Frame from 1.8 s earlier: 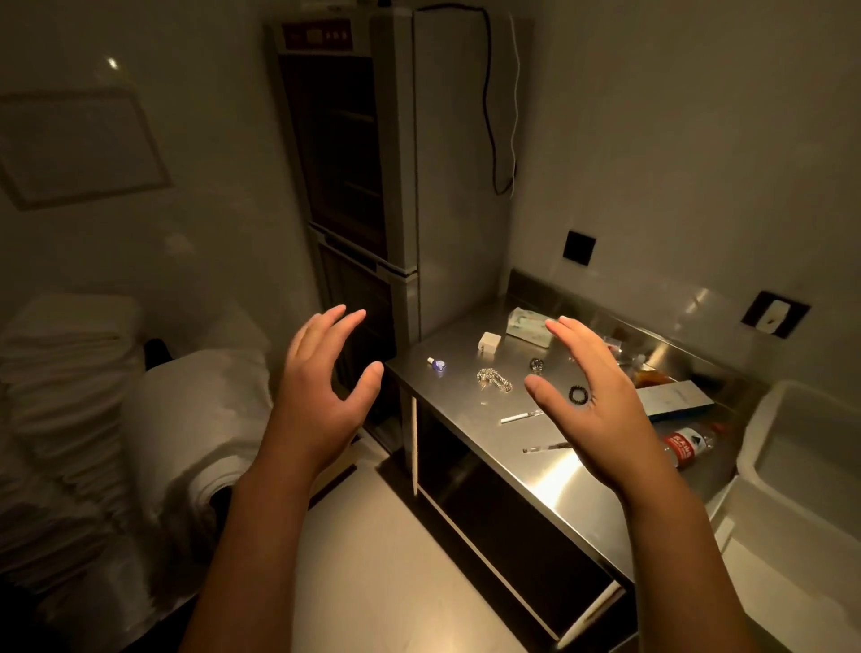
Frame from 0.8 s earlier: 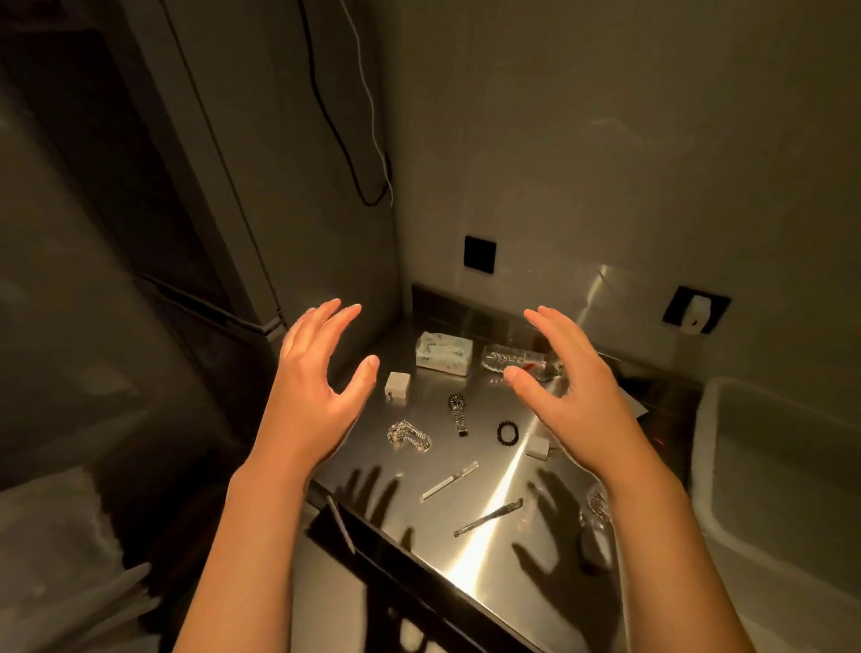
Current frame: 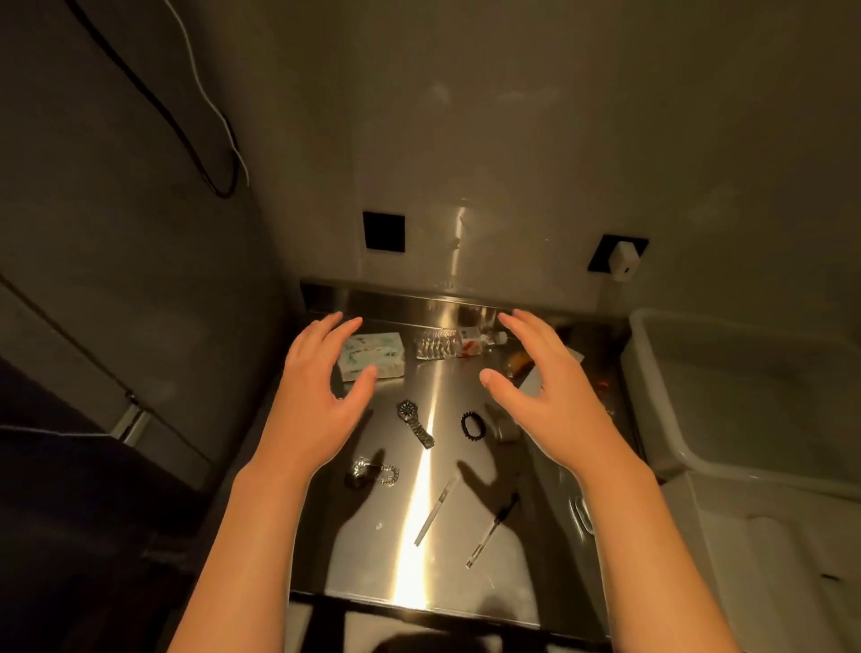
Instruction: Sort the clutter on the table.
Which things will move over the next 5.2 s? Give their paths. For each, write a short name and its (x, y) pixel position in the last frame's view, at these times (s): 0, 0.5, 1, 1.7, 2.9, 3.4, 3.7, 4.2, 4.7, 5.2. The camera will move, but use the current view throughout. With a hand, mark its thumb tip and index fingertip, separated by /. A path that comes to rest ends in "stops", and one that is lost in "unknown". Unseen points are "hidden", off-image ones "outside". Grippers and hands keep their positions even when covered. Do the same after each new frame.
water bottle with red cap and label: (595, 425) (595, 425) (595, 425) (595, 425) (499, 439) (487, 427) (524, 442) stops
large white cube charger: (330, 415) (330, 415) (330, 415) (330, 415) (330, 415) (330, 415) (336, 412) (352, 432) (406, 459) (413, 465)
metal wristwatch: (413, 421) (413, 421) (413, 421) (413, 421) (413, 421) (413, 421) (413, 421) (409, 417) (429, 446) (433, 454)
black coiled hair tie: (474, 425) (474, 425) (474, 425) (474, 425) (474, 425) (474, 425) (474, 425) (432, 420) (452, 449) (454, 456)
silver chain: (373, 475) (373, 475) (373, 475) (373, 475) (363, 466) (375, 471) (375, 471) (378, 473) (420, 498) (425, 513)
black pen: (492, 529) (492, 529) (492, 529) (492, 529) (468, 522) (455, 521) stops
left hand: (372, 367)/(360, 316) (436, 401)/(428, 357) (496, 452)/(485, 413) (512, 503)/(493, 460) (424, 494)/(410, 455) (364, 450)/(350, 415) (366, 441)/(351, 402) (389, 468)/(374, 434) (435, 498)/(424, 453) (364, 519)/(351, 472)
right hand: (486, 370)/(503, 310) (523, 419)/(537, 372) (570, 446)/(584, 431) (561, 476)/(582, 442) (477, 508)/(481, 475) (448, 474)/(454, 430) (413, 445)/(419, 403) (405, 454)/(405, 413) (429, 490)/(429, 447) (411, 510)/(410, 463)

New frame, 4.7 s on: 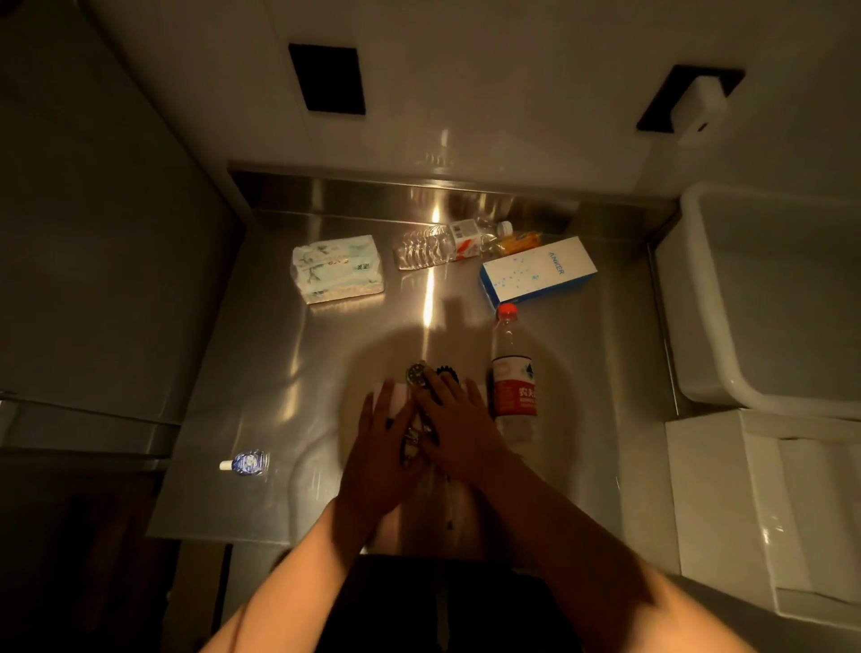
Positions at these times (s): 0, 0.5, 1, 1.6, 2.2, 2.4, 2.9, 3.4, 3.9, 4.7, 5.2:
pale green tissue pack: (338, 269) (338, 269) (338, 269) (338, 269) (338, 269) (338, 269) (342, 265) (330, 293) (323, 366) (310, 380) (307, 391)
clear bottle with white cap: (449, 244) (449, 244) (449, 244) (449, 244) (449, 244) (449, 244) (447, 245) (432, 262) (407, 326) (394, 349) (394, 349)
orange snack packet: (518, 244) (518, 244) (518, 244) (518, 244) (518, 244) (518, 244) (518, 244) (518, 244) (481, 277) (468, 277) (469, 279)
silver chain: (410, 439) (421, 454) stops
small blue bottle with white cap: (246, 463) (246, 463) (294, 468) (405, 462) (412, 483) stops
left hand: (428, 443)/(412, 392) (345, 476)/(324, 422) (327, 498)/(305, 457) (439, 522)/(414, 480) (423, 416)/(389, 354) (413, 362)/(390, 307) (365, 288)/(344, 240) (354, 314)/(336, 277) (348, 390)/(309, 354) (359, 391)/(321, 350) (460, 310)/(457, 272)
right hand: (420, 432)/(417, 382) (399, 462)/(395, 406) (363, 479)/(352, 424) (435, 474)/(431, 416) (485, 365)/(488, 319) (488, 329)/(496, 278) (460, 263)/(465, 222) (433, 281)/(432, 235) (416, 341)/(402, 297) (462, 296)/(459, 276) (497, 308)/(497, 272)

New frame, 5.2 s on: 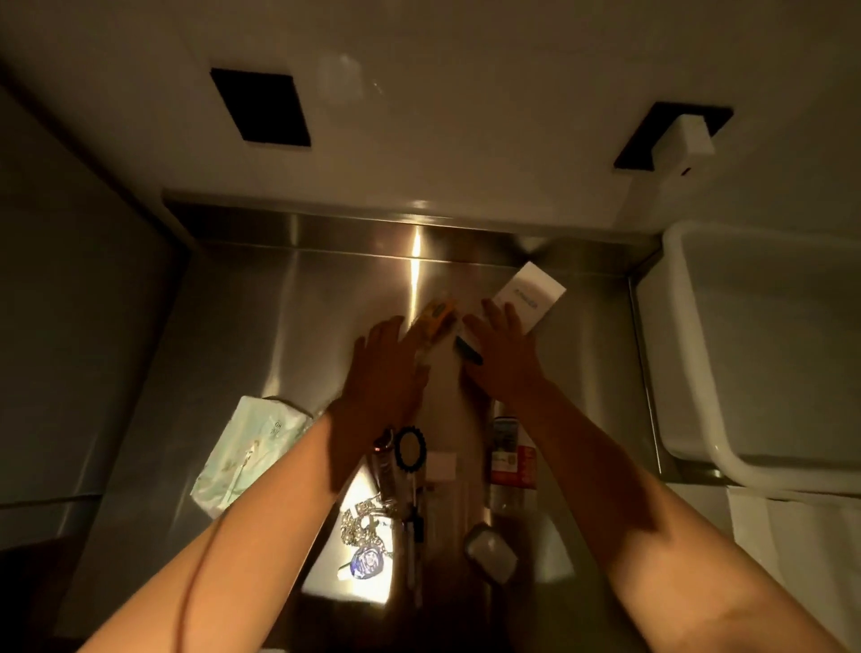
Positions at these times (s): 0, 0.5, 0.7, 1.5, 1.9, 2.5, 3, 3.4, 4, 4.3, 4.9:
orange snack packet: (436, 322) (447, 313) (448, 323) (435, 371) (431, 374) stops
white and blue Anker box: (513, 310) (513, 310) (507, 313) (497, 325) (495, 322) (485, 353) (483, 384) stops
water bottle with red cap and label: (511, 448) (511, 448) (511, 448) (511, 448) (511, 448) (511, 448) (511, 448) (616, 478) (539, 482) (532, 478) (536, 487)
left hand: (423, 362)/(420, 318) (451, 349)/(460, 310) (453, 369)/(457, 333) (438, 424)/(445, 372) (472, 410)/(470, 364) (470, 441)/(469, 406) (460, 495)/(461, 442) (485, 535)/(493, 475) (487, 559)/(486, 503) (470, 539)/(467, 505) (385, 574)/(391, 527)
right hand: (465, 355)/(466, 314) (470, 362)/(466, 323) (467, 371)/(464, 326) (460, 393)/(470, 339) (489, 331)/(509, 274) (480, 366)/(504, 297) (527, 396)/(547, 354) (580, 478)/(621, 428) (523, 503)/(541, 434) (511, 496)/(538, 432) (472, 528)/(481, 463)

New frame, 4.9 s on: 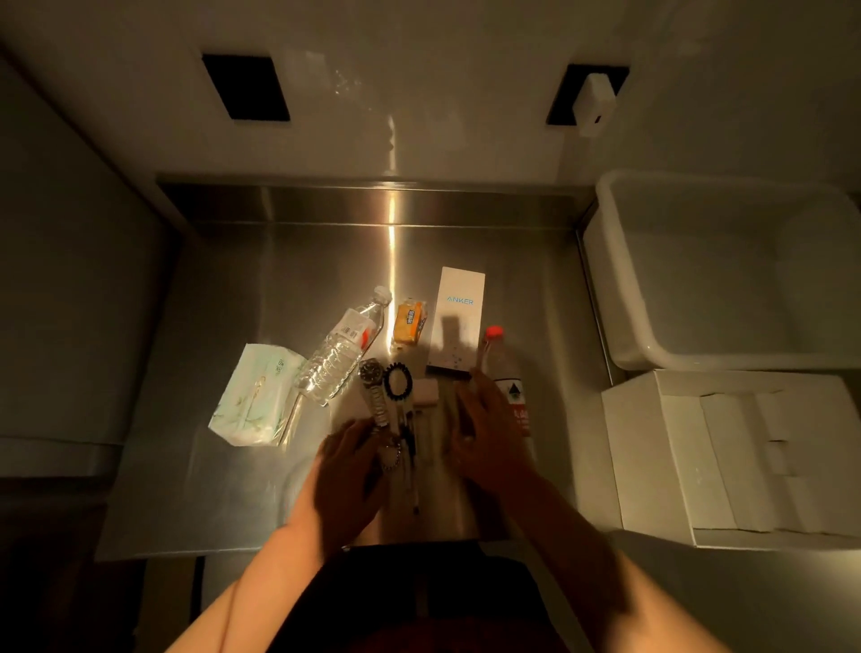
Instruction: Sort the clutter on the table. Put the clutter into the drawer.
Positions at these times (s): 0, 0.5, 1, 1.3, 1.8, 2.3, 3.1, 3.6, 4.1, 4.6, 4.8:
small blue bottle with white cap: (368, 471) (368, 471) (368, 471) (368, 472) (360, 472) (357, 450) (462, 432) (534, 449) (613, 442) (716, 438) (741, 438)
black pen: (412, 458) (412, 458) (398, 445) (397, 445) (401, 428) (405, 411) (516, 426) (621, 449) (714, 454) (779, 454) (803, 464)
white pen: (404, 455) hidden hidden hidden hidden (411, 395) (515, 407) (616, 429) (711, 430) (767, 440) (788, 449)
left hand: (383, 476)/(386, 438) (364, 497)/(369, 452) (359, 502)/(361, 459) (371, 499)/(372, 463) (364, 488)/(362, 462) (363, 466)/(354, 441) (476, 445)/(459, 420) (544, 462)/(529, 436) (624, 459)/(611, 428) (726, 455)/(714, 423) (749, 456)/(741, 424)
right hand: (455, 433)/(457, 376) (403, 473)/(401, 431) (404, 481)/(401, 443) (405, 466)/(403, 421) (399, 446)/(397, 432) (416, 427)/(422, 408) (505, 409)/(503, 407) (593, 424)/(610, 440) (691, 431)/(694, 434) (743, 437)/(747, 436) (759, 445)/(774, 448)

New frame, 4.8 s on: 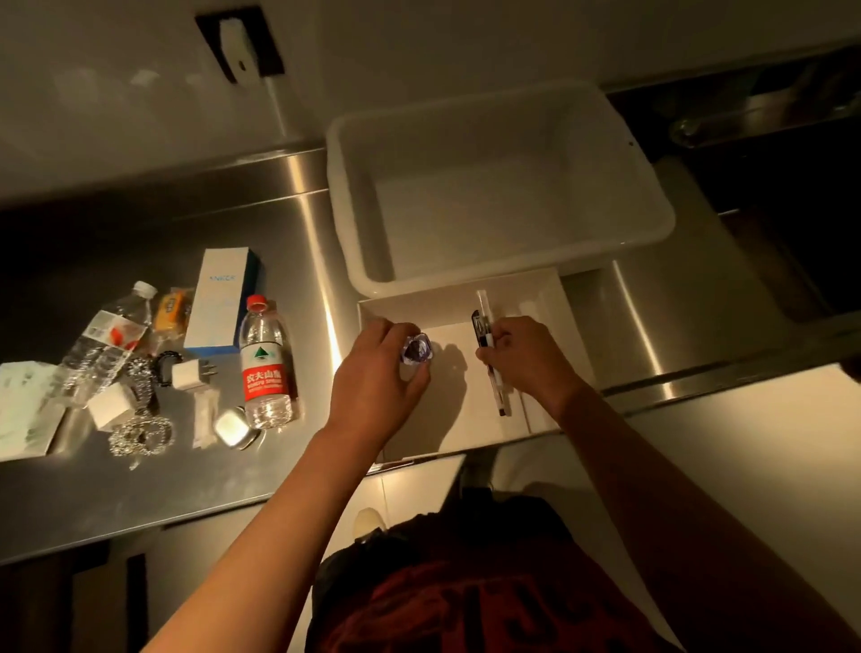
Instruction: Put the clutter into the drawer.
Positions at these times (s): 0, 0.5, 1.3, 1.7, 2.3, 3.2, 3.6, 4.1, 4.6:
small blue bottle with white cap: (416, 349) (459, 351) (474, 335) (490, 333) (500, 331) (515, 329) stops
black pen: (488, 361) (523, 369) (525, 393) (526, 378) (532, 371) (516, 380) (508, 384) stops
white pen: (494, 350) (530, 380) hidden hidden hidden hidden hidden hidden hidden
left hand: (427, 364)/(418, 335) (470, 364)/(461, 336) (484, 342)/(476, 319) (491, 341)/(495, 315) (503, 337)/(525, 323) (431, 349)/(434, 317) (291, 394)/(277, 356) (133, 449)/(116, 418) (151, 466)/(134, 438)
right hand: (477, 352)/(484, 352) (520, 367)/(521, 364) (518, 361)/(508, 337) (522, 371)/(516, 353) (537, 385)/(529, 367) (465, 355)/(447, 318) (336, 367)/(311, 338) (199, 441)/(180, 412) (131, 448)/(119, 394)

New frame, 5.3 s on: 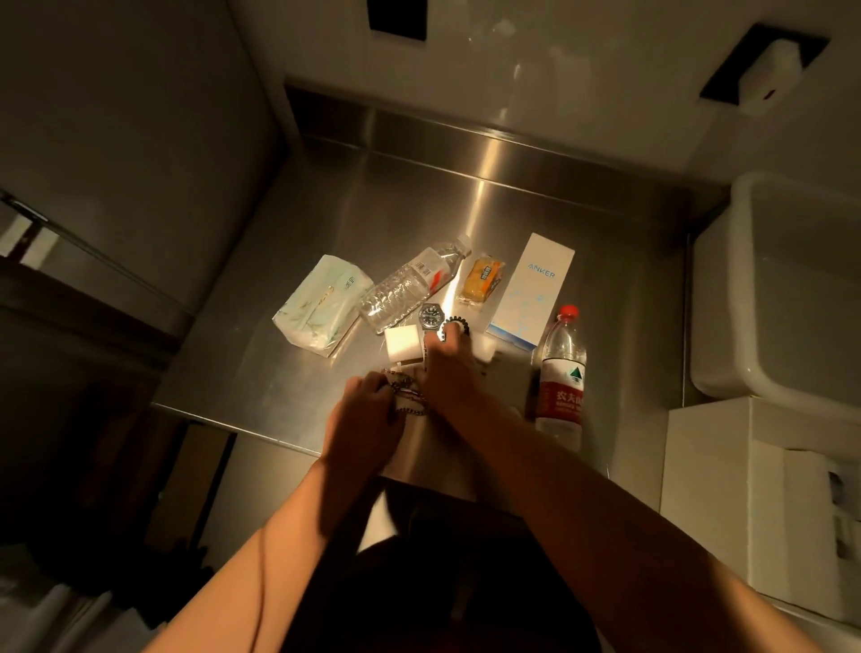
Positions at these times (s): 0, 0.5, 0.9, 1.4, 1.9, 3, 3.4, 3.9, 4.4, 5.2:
metal wristwatch: (432, 320) (430, 331) (450, 343) (569, 356) outside (822, 475) outside outside stops
silver chain: (405, 393) (402, 399) (402, 398) (481, 370) (668, 383) (788, 460) (815, 469) (800, 489) (760, 469) (761, 464)
left hand: (395, 414)/(392, 406) (391, 421)/(393, 402) (404, 411)/(398, 404) (485, 383)/(487, 366) (682, 396)/(691, 384) (813, 469)/(815, 454) (844, 484)/(842, 466) (829, 500)/(827, 490) (766, 472)/(774, 467) (768, 496)/(782, 465)
right hand: (426, 370)/(431, 347) (437, 345)/(437, 346) (470, 325)/(458, 327) (598, 331)/(585, 322) (858, 420)/(844, 418) (786, 481)/(774, 472) (806, 486)/(779, 461) (840, 512)/(821, 508) (829, 524)/(795, 490) (806, 504)/(784, 467)

